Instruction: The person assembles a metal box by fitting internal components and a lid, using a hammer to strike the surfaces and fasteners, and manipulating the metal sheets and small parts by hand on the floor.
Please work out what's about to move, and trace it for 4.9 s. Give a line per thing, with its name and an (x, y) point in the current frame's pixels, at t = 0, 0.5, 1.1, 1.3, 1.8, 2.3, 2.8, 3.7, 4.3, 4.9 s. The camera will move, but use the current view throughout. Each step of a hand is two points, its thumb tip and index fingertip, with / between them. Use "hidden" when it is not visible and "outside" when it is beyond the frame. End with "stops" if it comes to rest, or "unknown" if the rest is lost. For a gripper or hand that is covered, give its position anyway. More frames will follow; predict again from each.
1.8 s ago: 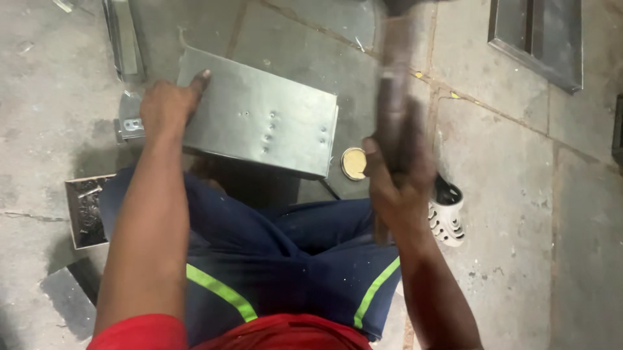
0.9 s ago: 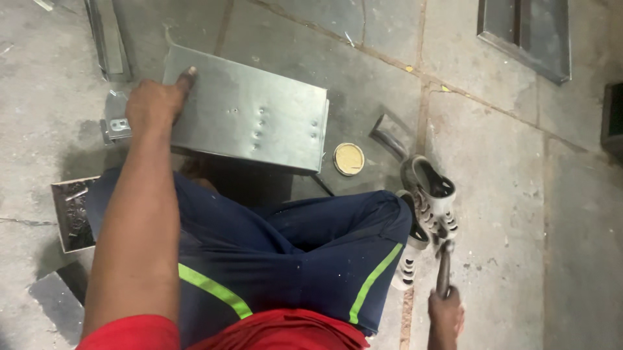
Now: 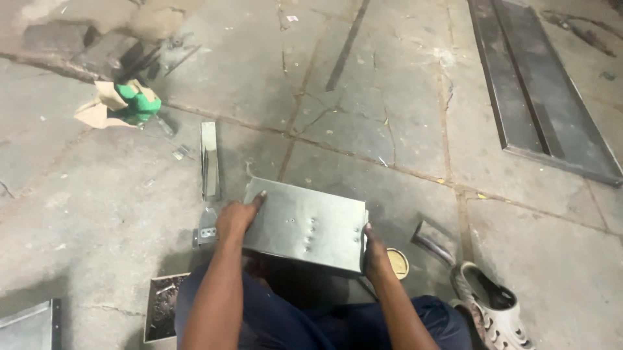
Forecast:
sheet metal box with blue lock: (305, 226) (334, 252) (323, 311) (320, 317) (318, 325) (330, 345) (349, 343) (322, 342) (315, 333) (319, 326)
tapered metal latch bracket: (205, 229) (205, 229) (205, 229) (205, 229) (205, 229) (205, 229) (205, 229) (205, 248) (288, 295) (295, 296)
left hand: (265, 194)/(239, 209) (213, 238)/(241, 234) (204, 287)/(245, 282) (194, 290)/(235, 295) (191, 316)/(227, 327) (129, 292)/(121, 293) (180, 260)/(164, 258) (207, 290)/(186, 266) (287, 335)/(259, 299) (288, 339)/(284, 280)
right hand: (368, 226)/(356, 227) (453, 266)/(428, 246) (435, 308)/(428, 275) (439, 311)/(434, 283) (420, 307)/(419, 287) (414, 310)/(411, 298) (425, 312)/(421, 301) (415, 305)/(409, 296) stops

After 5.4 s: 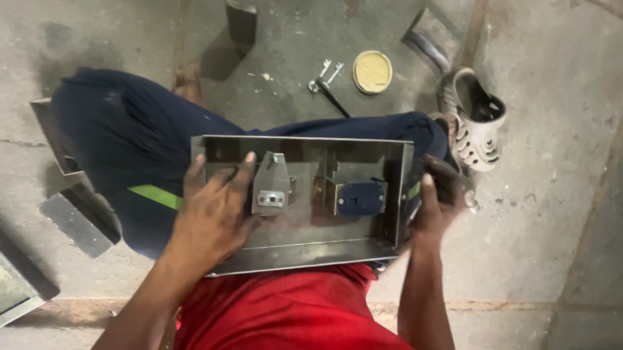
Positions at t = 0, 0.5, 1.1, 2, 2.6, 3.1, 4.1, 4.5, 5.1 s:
tapered metal latch bracket: (272, 187) (271, 186) (267, 185) (271, 188) (278, 188) (279, 190) (279, 190) (280, 191) (283, 193)
left hand: (263, 220)/(249, 153) (257, 216)/(236, 149) (264, 217)/(238, 150) (260, 222)/(243, 152) (265, 223)/(250, 152) (262, 227)/(249, 157) (262, 228)/(252, 158) (266, 228)/(253, 158) (259, 232)/(230, 169)
right hand: (423, 177)/(429, 163) (285, 222)/(296, 153) (276, 213)/(275, 155) (320, 163)/(296, 137) (438, 177)/(438, 168) (433, 168)/(432, 163) stops

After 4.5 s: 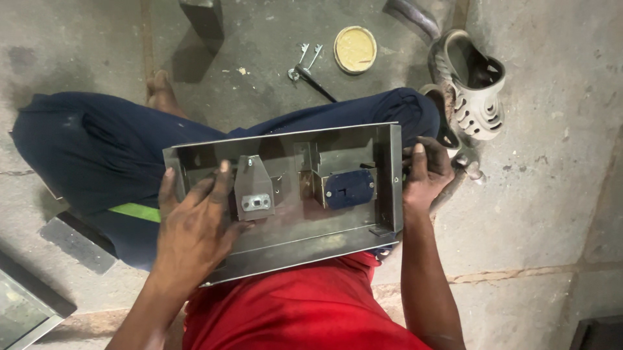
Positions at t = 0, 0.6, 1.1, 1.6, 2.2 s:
sheet metal box with blue lock: (285, 200) (294, 200) (319, 182) (341, 176) (337, 176)
left hand: (248, 227)/(220, 159) (238, 235)/(192, 177) (16, 164)/outside (64, 159)/(58, 148) (68, 150)/(62, 144)
right hand: (420, 146)/(418, 140) (420, 144)/(419, 138) (421, 151)/(424, 143) (437, 142)/(434, 138) (436, 140)/(435, 134)

